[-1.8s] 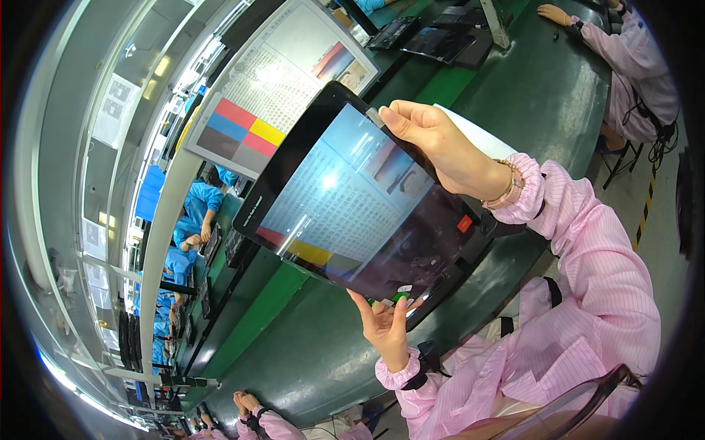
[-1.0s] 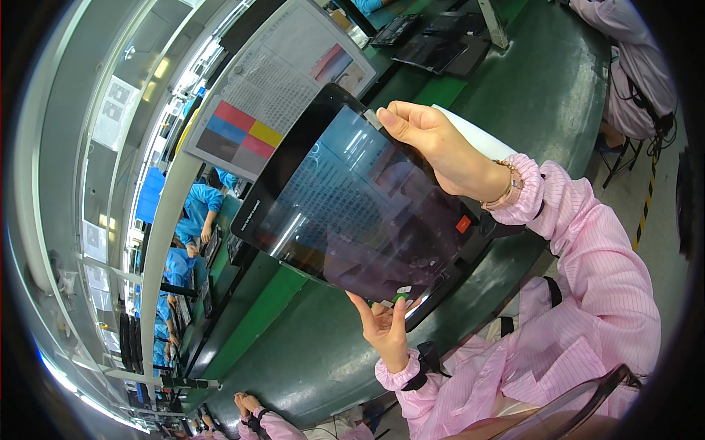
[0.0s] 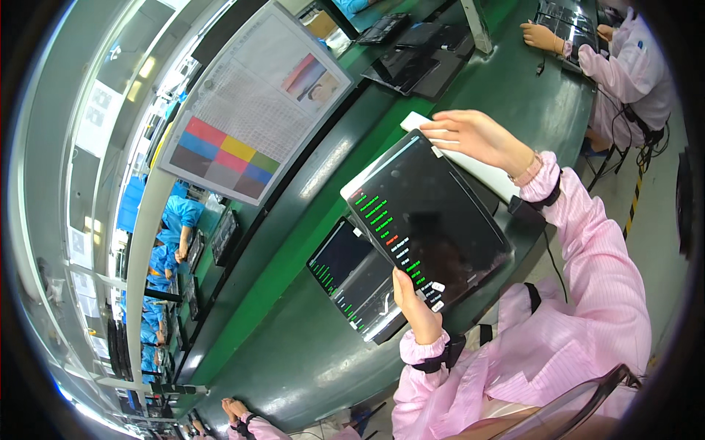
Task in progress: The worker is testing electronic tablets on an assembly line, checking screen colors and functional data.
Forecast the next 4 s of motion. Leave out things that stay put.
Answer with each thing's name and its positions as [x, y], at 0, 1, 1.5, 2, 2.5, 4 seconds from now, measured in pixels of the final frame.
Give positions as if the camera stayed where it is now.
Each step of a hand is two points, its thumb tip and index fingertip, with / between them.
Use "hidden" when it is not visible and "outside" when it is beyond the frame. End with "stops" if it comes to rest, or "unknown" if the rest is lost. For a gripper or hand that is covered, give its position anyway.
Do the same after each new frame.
black tablet: [427, 220] [366, 264] [244, 398] stops
black tablet: [350, 277] [304, 318] [253, 351] [253, 351] [253, 351] hidden
dark foam tray: [388, 275] [335, 295] [273, 342] [273, 342] [273, 342] hidden
white foam strip: [468, 163] [468, 163] [468, 163] [457, 162] [519, 122] [452, 170]
left hand: [400, 275]/[409, 258] [386, 337]/[385, 328] [372, 339]/[359, 327] [391, 185]/[392, 177] [385, 134]/[387, 144] [340, 338]/[336, 334]
right hand: [449, 115]/[434, 124] [396, 248]/[399, 232] [336, 306]/[334, 287] [503, 209]/[492, 178] [548, 190]/[548, 159] [484, 190]/[474, 171]

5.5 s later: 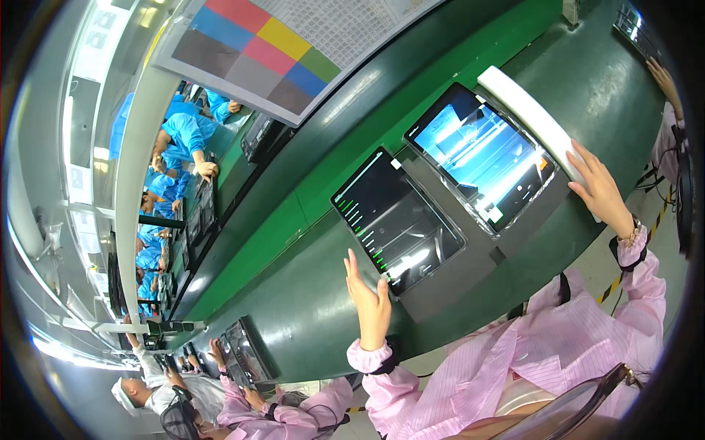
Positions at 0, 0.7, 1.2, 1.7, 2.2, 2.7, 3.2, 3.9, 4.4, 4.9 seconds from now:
white foam strip: [542, 126] [437, 184] [423, 199] [518, 121] [516, 117] [533, 99] [555, 108] stops
left hand: [388, 279]/[351, 259] [418, 307]/[388, 287] [425, 302]/[404, 283] [507, 275]/[495, 244] [489, 261]/[473, 234] [364, 241]/[346, 223] [356, 245]/[343, 231] [370, 264]/[381, 278] [367, 258]/[375, 274] [348, 258]/[373, 264]
right hand: [578, 189]/[572, 158] [475, 238]/[468, 203] [457, 248]/[449, 218] [556, 182]/[549, 152] [559, 183]/[549, 156] [580, 162]/[569, 134] [497, 157]/[480, 122] [488, 179]/[476, 138] [448, 258]/[440, 211] [449, 264]/[442, 207]

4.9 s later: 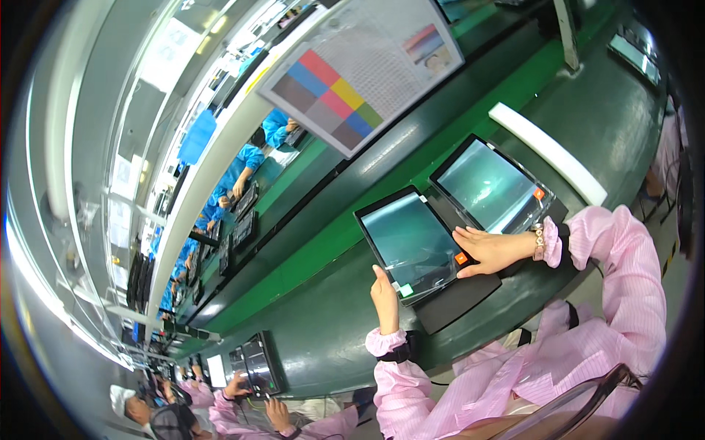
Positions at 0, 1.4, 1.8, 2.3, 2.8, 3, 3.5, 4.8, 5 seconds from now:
black tablet: [413, 244] [433, 247] [417, 175] [391, 135] [400, 140] [415, 165] [440, 180] [433, 195] [433, 195]
left hand: [376, 271]/[396, 282] [395, 308]/[411, 290] [377, 257]/[395, 238] [400, 222]/[402, 213] [392, 221]/[382, 206] [379, 219]/[357, 206] [405, 232]/[359, 220] [449, 301]/[386, 272] [447, 301]/[383, 273]
right hand: [460, 278]/[457, 234] [478, 185]/[463, 204] [465, 115]/[446, 124] [412, 77]/[401, 89] [423, 84]/[415, 98] [444, 107]/[432, 117] [475, 125]/[473, 138] [483, 137]/[478, 155] [482, 138]/[474, 154]

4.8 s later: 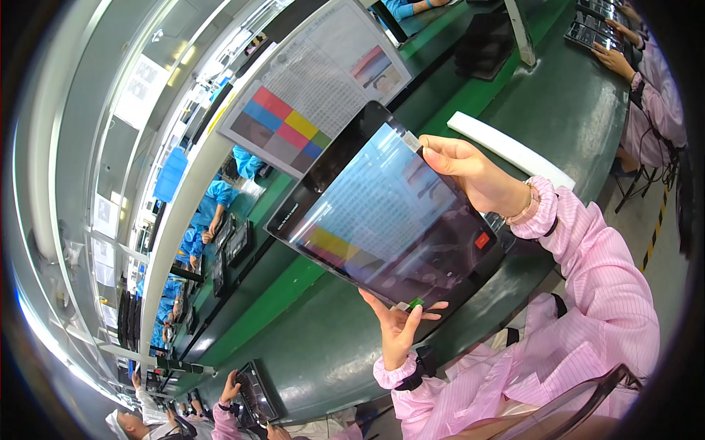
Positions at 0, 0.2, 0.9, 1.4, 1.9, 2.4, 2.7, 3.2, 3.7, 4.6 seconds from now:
black tablet: [386, 212] [386, 213] [387, 212] [387, 210] [389, 208] [398, 234] [424, 257] [419, 267] stops
black tablet: [466, 211] [466, 211] [466, 211] [466, 211] [466, 211] [466, 211] [466, 211] [466, 211] [476, 178] [486, 177]
left hand: [421, 310]/[356, 290] [420, 310]/[354, 291] [422, 312]/[359, 289] [424, 308]/[358, 287] [425, 309]/[359, 288] [370, 310]/[366, 281] [384, 315]/[390, 298] [360, 292]/[346, 288] [432, 238]/[429, 240] [422, 226]/[418, 214]
right hand: [425, 151]/[423, 169] [424, 153]/[420, 169] [425, 156]/[411, 167] [426, 155]/[419, 168] [428, 153]/[421, 167] [426, 183]/[426, 197] [431, 128]/[410, 149] [485, 176]/[480, 161] [488, 193]/[482, 171] [495, 159]/[486, 152]

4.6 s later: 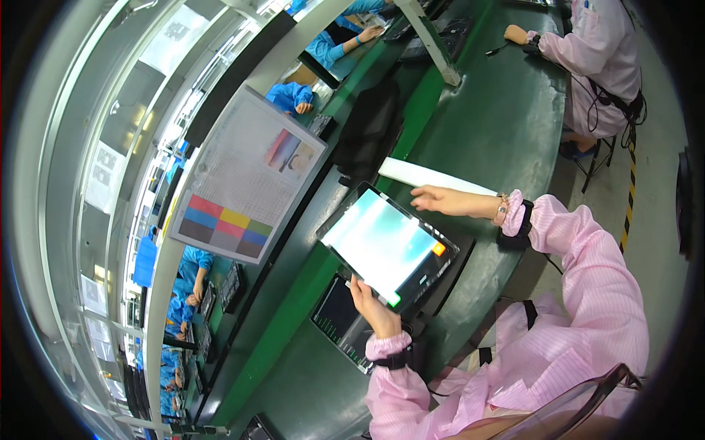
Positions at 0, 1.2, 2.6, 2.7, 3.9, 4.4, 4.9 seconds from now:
black tablet: [387, 246] [261, 341] [247, 263] [247, 263] [266, 304] [238, 322] [239, 325]
left hand: [362, 282]/[359, 270] [329, 353]/[322, 339] [313, 297]/[309, 286] [312, 297]/[309, 287] [353, 340]/[316, 323] [368, 347]/[315, 337] [368, 351]/[315, 341]
right hand: [420, 204]/[415, 195] [345, 235]/[341, 255] [274, 180]/[267, 196] [274, 179]/[268, 195] [322, 212]/[312, 221] [319, 210]/[309, 226] [315, 216]/[306, 233]

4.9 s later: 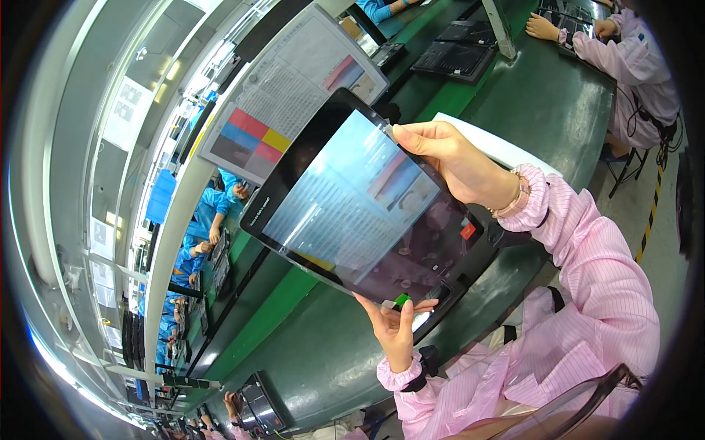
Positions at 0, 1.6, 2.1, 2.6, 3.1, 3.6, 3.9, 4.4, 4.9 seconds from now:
black tablet: [406, 293] [406, 293] [406, 293] [406, 293] [406, 293] [406, 293] [406, 293] [406, 293] [389, 284]
black tablet: [363, 203] [359, 209] [360, 211] [361, 211] [361, 211] [361, 212] [363, 212] [421, 237] [453, 222]
left hand: [410, 308]/[351, 292] [398, 310]/[350, 300] [400, 312]/[351, 300] [403, 312]/[353, 300] [407, 313]/[355, 300] [407, 315]/[352, 303] [399, 317]/[353, 304] [402, 303]/[407, 284] [433, 262]/[435, 251]

